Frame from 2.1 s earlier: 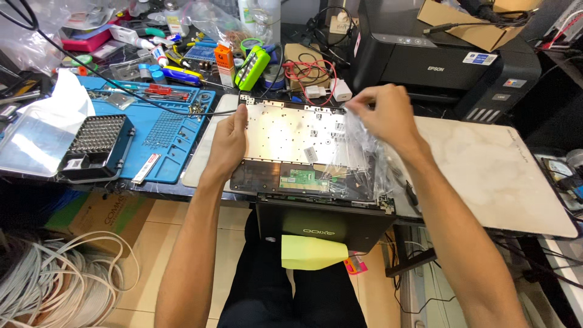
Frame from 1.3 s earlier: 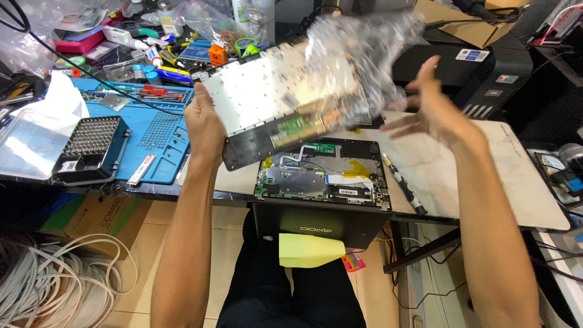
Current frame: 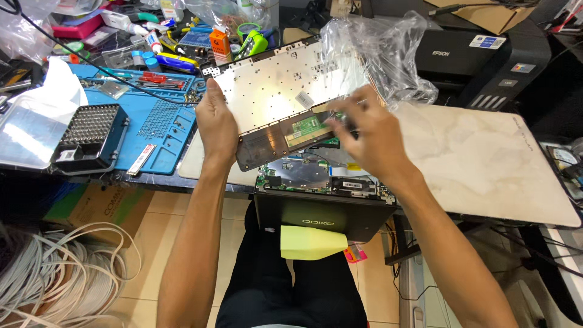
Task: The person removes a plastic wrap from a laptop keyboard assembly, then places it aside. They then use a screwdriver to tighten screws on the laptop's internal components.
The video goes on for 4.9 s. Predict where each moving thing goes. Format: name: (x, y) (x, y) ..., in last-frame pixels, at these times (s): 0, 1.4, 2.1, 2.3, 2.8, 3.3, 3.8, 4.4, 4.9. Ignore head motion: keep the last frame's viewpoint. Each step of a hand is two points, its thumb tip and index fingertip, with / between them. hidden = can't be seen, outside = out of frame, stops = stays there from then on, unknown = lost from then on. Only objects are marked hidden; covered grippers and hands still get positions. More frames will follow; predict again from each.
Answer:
laptop keyboard assembly: (293, 98) (298, 106) (303, 105) (301, 104) (302, 107) (302, 110) (306, 108) (305, 107) (300, 104)
clear plastic wrap: (381, 56) (377, 72) (387, 72) (382, 71) (382, 73) (378, 77) (392, 72) (390, 69) (383, 67)
left hand: (208, 88)/(235, 100) (212, 81)/(244, 102) (218, 85)/(244, 106) (217, 83)/(245, 104) (219, 81)/(248, 103) (216, 91)/(241, 112) (222, 85)/(250, 103) (221, 84)/(251, 100) (214, 82)/(246, 97)
right hand: (330, 123)/(327, 110) (329, 131)/(337, 131) (332, 130)/(339, 133) (334, 129)/(336, 127) (336, 134)/(340, 130) (336, 136)/(342, 135) (338, 132)/(344, 135) (340, 134)/(344, 129) (337, 127)/(342, 127)

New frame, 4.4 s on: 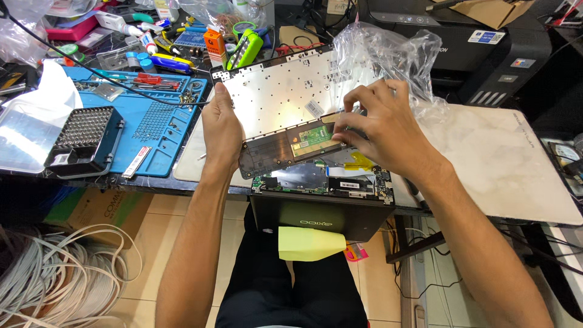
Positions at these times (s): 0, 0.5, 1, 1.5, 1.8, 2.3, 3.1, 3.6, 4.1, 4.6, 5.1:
laptop keyboard assembly: (302, 106) (295, 104) (302, 109) (304, 110) (300, 105) (302, 109) (304, 113) (306, 117) (311, 118) stops
clear plastic wrap: (388, 66) (380, 64) (390, 73) (394, 73) (388, 64) (399, 68) (397, 73) (401, 78) (400, 79) (400, 82) (404, 84)
left hand: (215, 84)/(246, 100) (207, 82)/(241, 97) (220, 94)/(247, 108) (223, 87)/(251, 105) (215, 94)/(242, 109) (218, 85)/(230, 114) (221, 87)/(221, 119) (223, 89)/(227, 119) (231, 90)/(233, 119) stops
right hand: (337, 134)/(341, 128) (334, 126)/(339, 126) (332, 136)/(342, 135) (335, 136)/(345, 136) (341, 130)/(349, 133) (343, 139)/(334, 133) (355, 137)/(339, 127) (355, 131)/(341, 135) (339, 155)/(352, 130) (339, 147)/(353, 139) (337, 148)/(345, 149)

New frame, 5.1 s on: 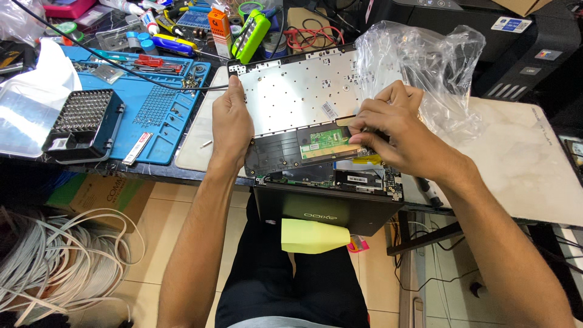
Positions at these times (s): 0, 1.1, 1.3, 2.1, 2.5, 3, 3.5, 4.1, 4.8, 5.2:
laptop keyboard assembly: (319, 109) (318, 110) (328, 116) (311, 117) (311, 115) (327, 133) (318, 125) (308, 125) (304, 116) (317, 107)
clear plastic wrap: (423, 73) (412, 77) (425, 81) (410, 82) (405, 80) (415, 145) (407, 131) (410, 122) (425, 108) (418, 87)
left hand: (234, 78)/(238, 109) (236, 86)/(261, 103) (247, 93)/(268, 110) (239, 87)/(238, 117) (236, 86)/(240, 116) (253, 83)/(247, 117) (241, 84)/(240, 118) (231, 84)/(230, 120) (221, 80)/(225, 118) (232, 76)/(261, 94)
right hand: (347, 141)/(355, 142) (350, 144)/(356, 144) (357, 141)/(361, 144) (368, 168)/(390, 154) (387, 159)/(406, 150) (383, 97)/(389, 79) (406, 59)/(401, 63) (413, 60)/(416, 71) (456, 66)/(479, 41) (407, 113)/(413, 154)

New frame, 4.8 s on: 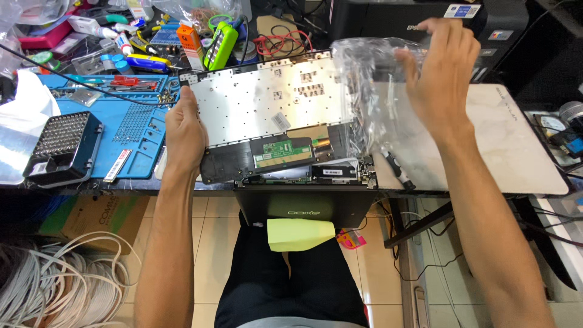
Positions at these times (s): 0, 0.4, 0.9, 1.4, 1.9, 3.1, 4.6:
laptop keyboard assembly: (271, 116) (283, 106) (288, 115) (304, 151) (309, 150) (346, 140) (310, 88)
clear plastic wrap: (381, 96) (370, 76) (381, 84) (350, 70) (333, 73) (493, 67) (430, 79)
left hand: (185, 90)/(194, 126) (195, 85)/(228, 99) (204, 101)/(227, 118) (228, 98)/(222, 128) (228, 97)/(222, 127) (261, 106)/(280, 120) (269, 78)/(264, 71)
right hand: (398, 53)/(420, 28) (363, 102)/(376, 140) (402, 92)/(400, 122) (378, 80)/(395, 28) (367, 48)/(359, 40) (452, 126)/(482, 116) (365, 61)/(351, 76)

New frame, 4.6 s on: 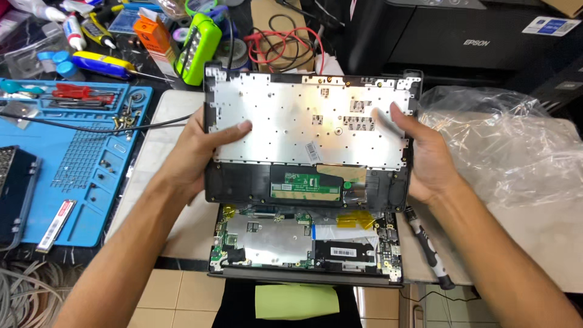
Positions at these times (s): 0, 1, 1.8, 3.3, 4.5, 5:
laptop keyboard assembly: (310, 138) (308, 148) (310, 151) (303, 139) (286, 119) (283, 145)
left hand: (251, 124)/(245, 109) (242, 155)/(235, 143) (243, 152)/(234, 140) (252, 152)/(236, 138) (233, 161)/(228, 144) (224, 191)/(207, 155)
right hand: (392, 109)/(369, 118) (394, 134)/(366, 130) (407, 130)/(376, 122) (416, 116)/(360, 117) (433, 127)/(403, 89) (392, 137)/(401, 92)

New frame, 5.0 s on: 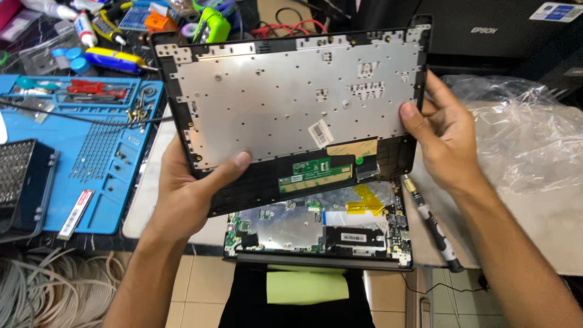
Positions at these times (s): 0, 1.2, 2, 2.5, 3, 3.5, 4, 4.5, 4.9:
laptop keyboard assembly: (299, 117) (316, 137) (324, 149) (322, 149) (322, 151) (346, 160) outside outside (561, 204)
left hand: (244, 158)/(227, 125) (371, 224)/(394, 196) (386, 302)/(366, 194) (383, 301)/(356, 193) (384, 303)/(354, 194) (411, 321)/(379, 207) outside outside (570, 199)/(513, 173)
right hand: (405, 109)/(413, 66) (399, 166)/(359, 122) (422, 150)/(366, 112) (419, 148)/(359, 113) (417, 152)/(356, 114) (451, 164)/(384, 118) outside outside (544, 261)/(530, 199)

